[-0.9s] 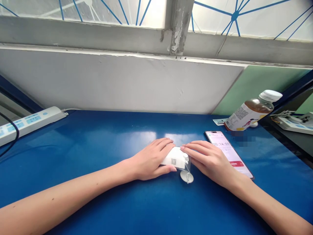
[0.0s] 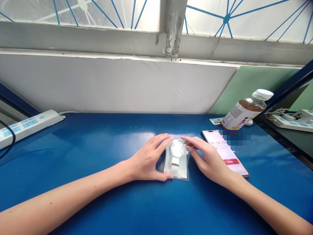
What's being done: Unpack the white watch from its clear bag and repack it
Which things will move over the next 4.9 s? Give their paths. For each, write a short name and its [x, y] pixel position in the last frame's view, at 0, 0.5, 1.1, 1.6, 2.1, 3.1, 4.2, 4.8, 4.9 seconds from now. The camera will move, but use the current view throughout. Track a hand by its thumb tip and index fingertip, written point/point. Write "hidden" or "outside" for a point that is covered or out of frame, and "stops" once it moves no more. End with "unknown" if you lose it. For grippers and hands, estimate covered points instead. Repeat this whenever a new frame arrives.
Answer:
clear plastic bag with white card insert: [177, 160] [174, 158] [174, 158] [174, 158] [175, 158] [174, 152] stops
left hand: [171, 178]/[175, 139] [172, 175]/[171, 142] [170, 178]/[170, 141] [171, 180]/[171, 141] [169, 176]/[172, 141] [167, 167]/[170, 142] [168, 165]/[170, 141] stops
right hand: [189, 148]/[180, 139] [181, 171]/[176, 142] [184, 174]/[178, 142] [184, 174]/[180, 140] [183, 170]/[179, 141] [186, 156]/[183, 141] [188, 163]/[182, 140] stops

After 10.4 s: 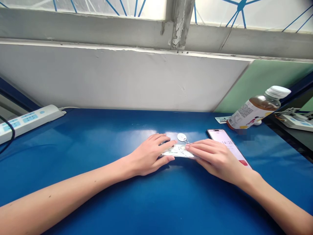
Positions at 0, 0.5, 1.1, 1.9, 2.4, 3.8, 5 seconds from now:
left hand: [172, 158]/[177, 143] [169, 153]/[170, 126] [171, 160]/[168, 142] [171, 157]/[170, 142] [172, 158]/[172, 143] [174, 166]/[170, 141] [175, 165]/[171, 140]
right hand: [195, 155]/[187, 152] [195, 150]/[189, 141] [193, 149]/[185, 139] [192, 163]/[185, 143] [191, 168]/[184, 143] [190, 159]/[183, 142] [193, 153]/[184, 140]

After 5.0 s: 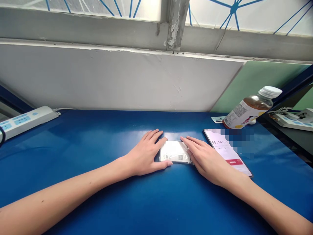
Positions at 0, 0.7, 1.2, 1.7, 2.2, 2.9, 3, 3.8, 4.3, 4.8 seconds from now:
left hand: [171, 165]/[167, 141] [169, 162]/[168, 142] [167, 161]/[167, 141] [166, 160]/[165, 141] [169, 159]/[167, 140] stops
right hand: [190, 153]/[181, 140] [190, 151]/[184, 144] [195, 149]/[189, 139] [190, 148]/[185, 147] [187, 151]/[183, 144] [188, 151]/[182, 146] [188, 151]/[182, 146] [188, 151]/[182, 146] [187, 151]/[182, 146] [188, 150]/[183, 148]

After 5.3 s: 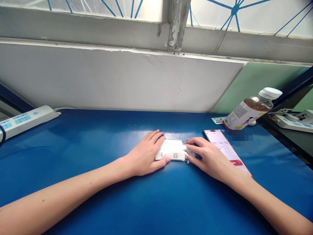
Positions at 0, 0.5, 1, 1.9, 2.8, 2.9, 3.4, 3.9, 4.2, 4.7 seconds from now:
right hand: [187, 154]/[184, 151] [187, 156]/[183, 156] [187, 155]/[184, 153] [189, 155]/[186, 151] [189, 153]/[185, 149] [189, 153]/[185, 149] [191, 152]/[187, 150] [186, 155]/[183, 148] [188, 154]/[185, 149] [189, 155]/[186, 144]

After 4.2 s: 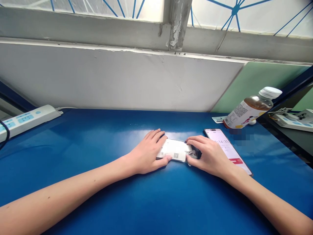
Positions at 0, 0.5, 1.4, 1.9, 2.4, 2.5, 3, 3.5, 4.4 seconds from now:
right hand: [189, 153]/[186, 148] [190, 153]/[187, 143] [190, 153]/[187, 145] [190, 153]/[187, 146] [190, 153]/[187, 146] [190, 152]/[187, 147] [190, 152]/[187, 147] [195, 151]/[195, 149] [195, 146]/[195, 144]

